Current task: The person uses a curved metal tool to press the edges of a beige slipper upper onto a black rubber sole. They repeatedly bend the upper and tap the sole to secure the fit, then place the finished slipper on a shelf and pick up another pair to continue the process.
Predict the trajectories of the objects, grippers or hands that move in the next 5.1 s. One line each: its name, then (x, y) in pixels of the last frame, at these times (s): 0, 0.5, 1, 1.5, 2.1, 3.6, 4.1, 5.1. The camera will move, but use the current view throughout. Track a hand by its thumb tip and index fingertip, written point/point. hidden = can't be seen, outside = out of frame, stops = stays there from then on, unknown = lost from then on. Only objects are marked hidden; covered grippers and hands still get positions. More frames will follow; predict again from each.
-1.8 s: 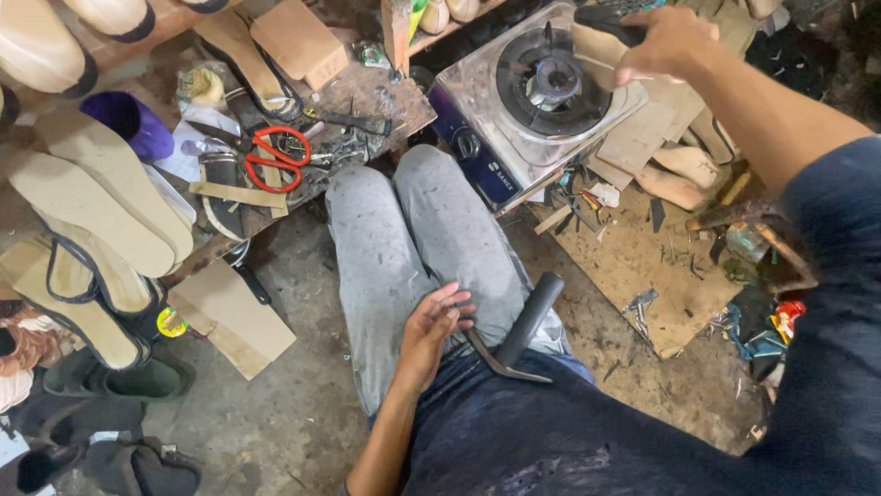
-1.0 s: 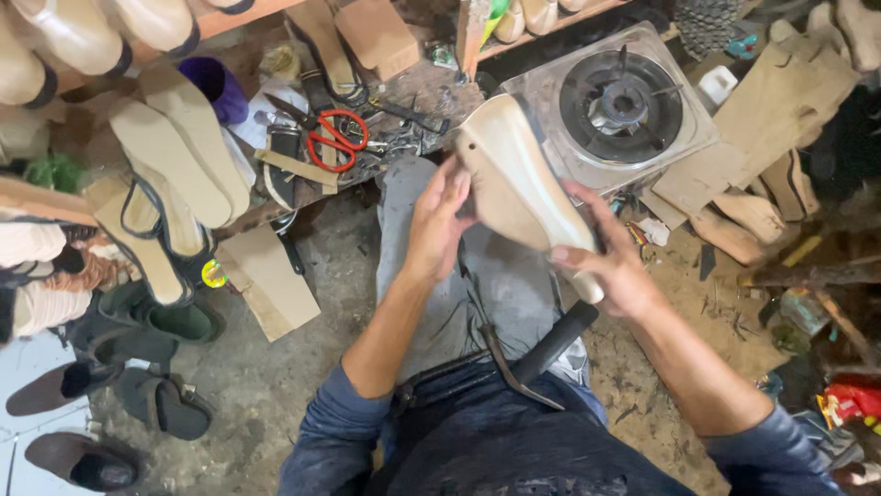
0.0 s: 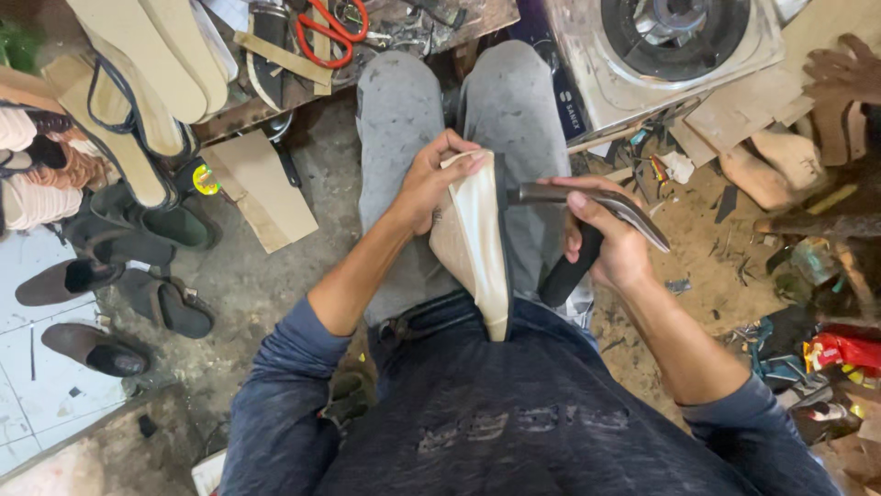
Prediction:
beige slipper with black sole on a wooden last: (476, 241) (474, 231) (474, 226) (476, 226) (459, 132) (482, 20) (467, 30) (448, 149)
curved metal cobbler's hammer with black handle: (589, 225) (568, 206) (568, 172) (584, 139) (588, 171) (531, 353) (531, 353) (551, 327)
left hand: (476, 163)/(476, 155) (481, 156)/(489, 149) (487, 168)/(492, 153) (488, 164)/(493, 156) (463, 97)/(472, 90) (434, 56)/(444, 5) (419, 77)/(431, 32) (443, 182)/(442, 143)
right hand: (577, 202)/(561, 188) (544, 198)/(536, 190) (550, 162)/(539, 158) (541, 146)/(531, 146) (595, 156)/(570, 129) outside outside (549, 343)/(537, 320)

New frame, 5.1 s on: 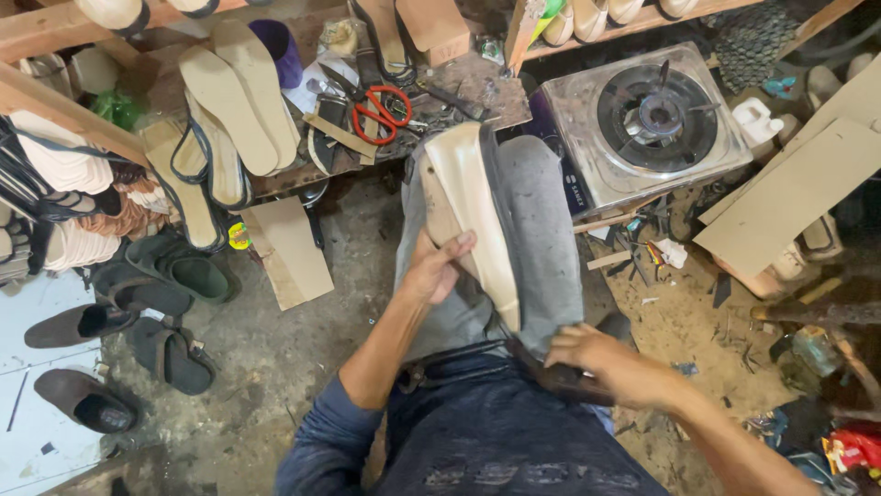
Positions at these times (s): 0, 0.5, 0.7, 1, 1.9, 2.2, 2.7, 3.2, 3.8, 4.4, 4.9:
beige slipper with black sole on a wooden last: (471, 214) (483, 276) (484, 272) (484, 264) (482, 263) (496, 206) (506, 229) (504, 213) (502, 228) (495, 248) (491, 237)
curved metal cobbler's hammer with black handle: (567, 375) (602, 266) (588, 235) (570, 215) (574, 193) (600, 225) (604, 259) (612, 252) (610, 268) (604, 318) (592, 298)
left hand: (465, 241)/(464, 210) (483, 242)/(492, 209) (489, 220)/(496, 206) (493, 220)/(502, 210) (479, 197)/(496, 201) (481, 176)/(495, 177) (512, 216)/(511, 209) (514, 240)/(517, 228) (496, 259)/(497, 240) (491, 266)/(504, 259) (498, 270)/(493, 254)
right hand: (564, 398)/(551, 373) (591, 254)/(566, 245) (577, 236)/(559, 224) (553, 224)/(542, 215) (541, 201)/(531, 193) (594, 238)/(579, 210) (587, 280)/(578, 250) (590, 270)/(573, 249) (587, 283)/(564, 266) (585, 311)/(566, 303) (565, 296)/(559, 290)

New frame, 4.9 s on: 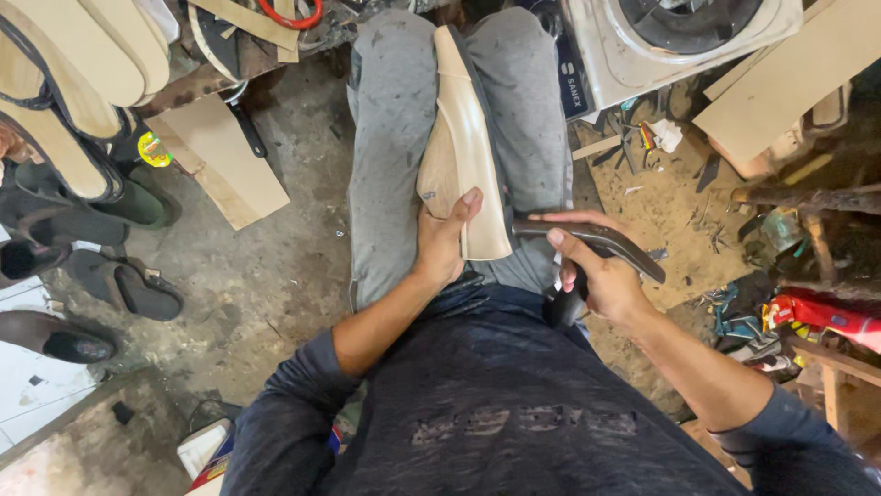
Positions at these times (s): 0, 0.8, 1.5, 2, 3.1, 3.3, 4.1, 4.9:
beige slipper with black sole on a wooden last: (465, 152) (467, 167) (478, 171) (483, 175) (474, 181) (465, 175) (487, 78) (480, 78)
curved metal cobbler's hammer with black handle: (584, 248) (574, 199) (575, 106) (566, 62) (612, 2) (585, 112) (525, 290) (525, 290)
left hand: (474, 195)/(468, 172) (476, 212)/(467, 192) (490, 218)/(484, 201) (494, 222)/(486, 200) (487, 225)/(479, 202) (471, 216)/(467, 200) (345, 109)/(356, 15) (310, 60)/(344, 12)
right hand: (551, 235)/(544, 222) (545, 197)/(538, 185) (541, 131)/(540, 115) (525, 103)/(524, 84) (530, 53)/(523, 31) (531, 136)/(523, 102) (649, 119)/(665, 51) (667, 126)/(663, 71)

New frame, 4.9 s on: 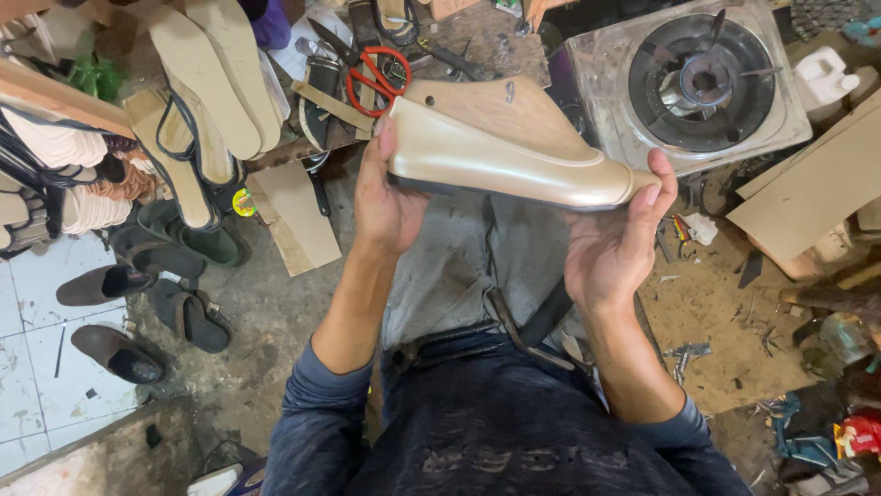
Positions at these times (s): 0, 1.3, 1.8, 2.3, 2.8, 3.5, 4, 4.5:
beige slipper with black sole on a wooden last: (507, 152) (520, 188) (525, 187) (555, 171) (549, 164) (549, 180) (534, 147) (486, 157)
left hand: (379, 132)/(409, 103) (536, 224)/(528, 127) (545, 227)/(529, 131) (518, 221)/(487, 146) (400, 161)/(411, 115) (500, 197)/(484, 137) (562, 230)/(423, 135) (485, 197)/(511, 95)
right hand: (662, 195)/(659, 154) (501, 258)/(547, 155) (518, 244)/(549, 156) (560, 201)/(597, 152) (662, 198)/(618, 145) (634, 207)/(590, 177) (628, 191)/(589, 153) (550, 345)/(531, 323)

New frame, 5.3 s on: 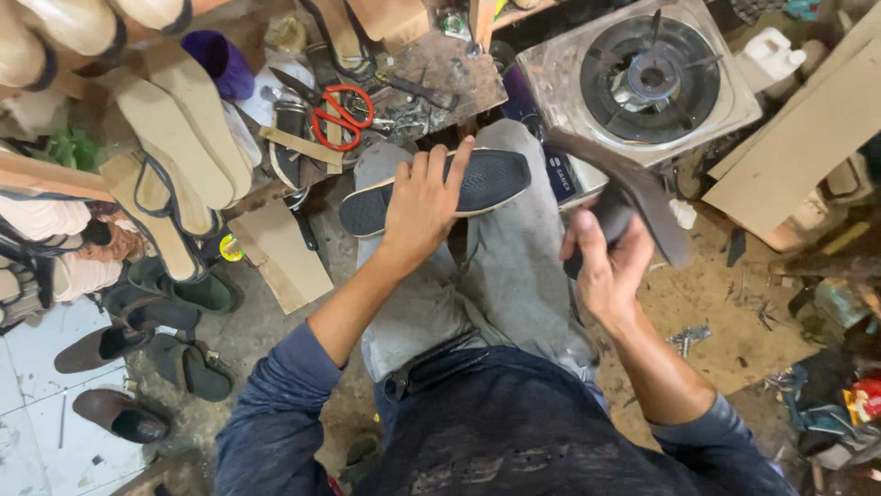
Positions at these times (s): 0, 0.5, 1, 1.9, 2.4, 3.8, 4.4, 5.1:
beige slipper with black sole on a wooden last: (440, 192) (445, 194) (447, 175) (435, 179) (424, 176) (449, 162) (437, 172) (459, 171)
curved metal cobbler's hammer with black handle: (613, 200) (561, 221) (577, 177) (483, 145) (438, 154) (497, 183) (470, 145) (597, 242)
left hand: (450, 203)/(465, 137) (401, 212)/(326, 183) (389, 176)/(367, 153) (398, 179)/(373, 159) (394, 174)/(369, 153) (412, 163)/(386, 142) (393, 168)/(370, 150) (400, 172)/(375, 153)
right hand: (579, 217)/(581, 206) (533, 237)/(542, 211) (536, 180)/(534, 156) (461, 176)/(448, 152) (422, 180)/(408, 158) (461, 194)/(452, 167) (466, 171)/(453, 152) (576, 247)/(573, 214)

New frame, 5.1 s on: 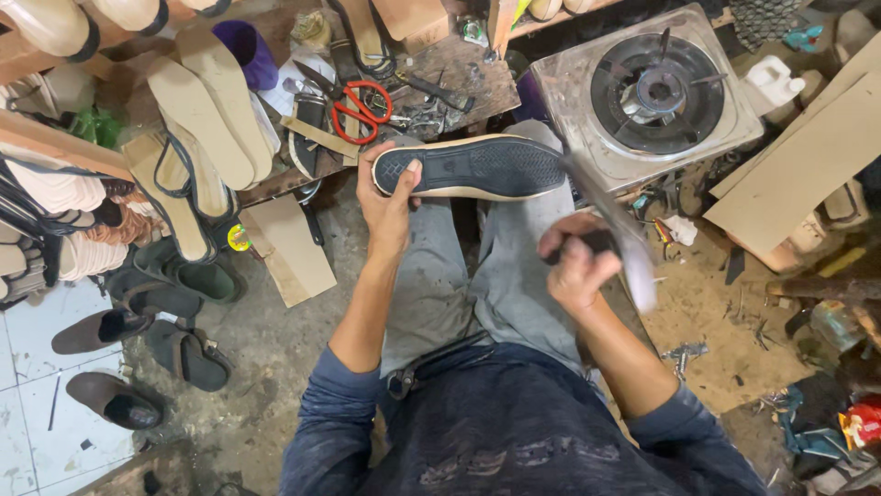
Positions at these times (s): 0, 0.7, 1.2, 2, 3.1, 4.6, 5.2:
beige slipper with black sole on a wooden last: (471, 168) (474, 169) (487, 169) (480, 181) (455, 207) (477, 219) (501, 201)
curved metal cobbler's hammer with black handle: (606, 234) (616, 182) (470, 209) (528, 272) (547, 340) stops
left hand: (414, 166)/(391, 147) (447, 201)/(400, 144) (453, 197)/(411, 143) (438, 196)/(400, 161) (474, 230)/(429, 159) (445, 130)/(458, 105) (414, 150)/(425, 112)
right hand: (584, 240)/(582, 209) (598, 200)/(601, 217) (449, 222)/(457, 210) (529, 293)/(528, 285) (441, 263)/(465, 164) (482, 301)/(521, 258) (513, 287)/(535, 226)

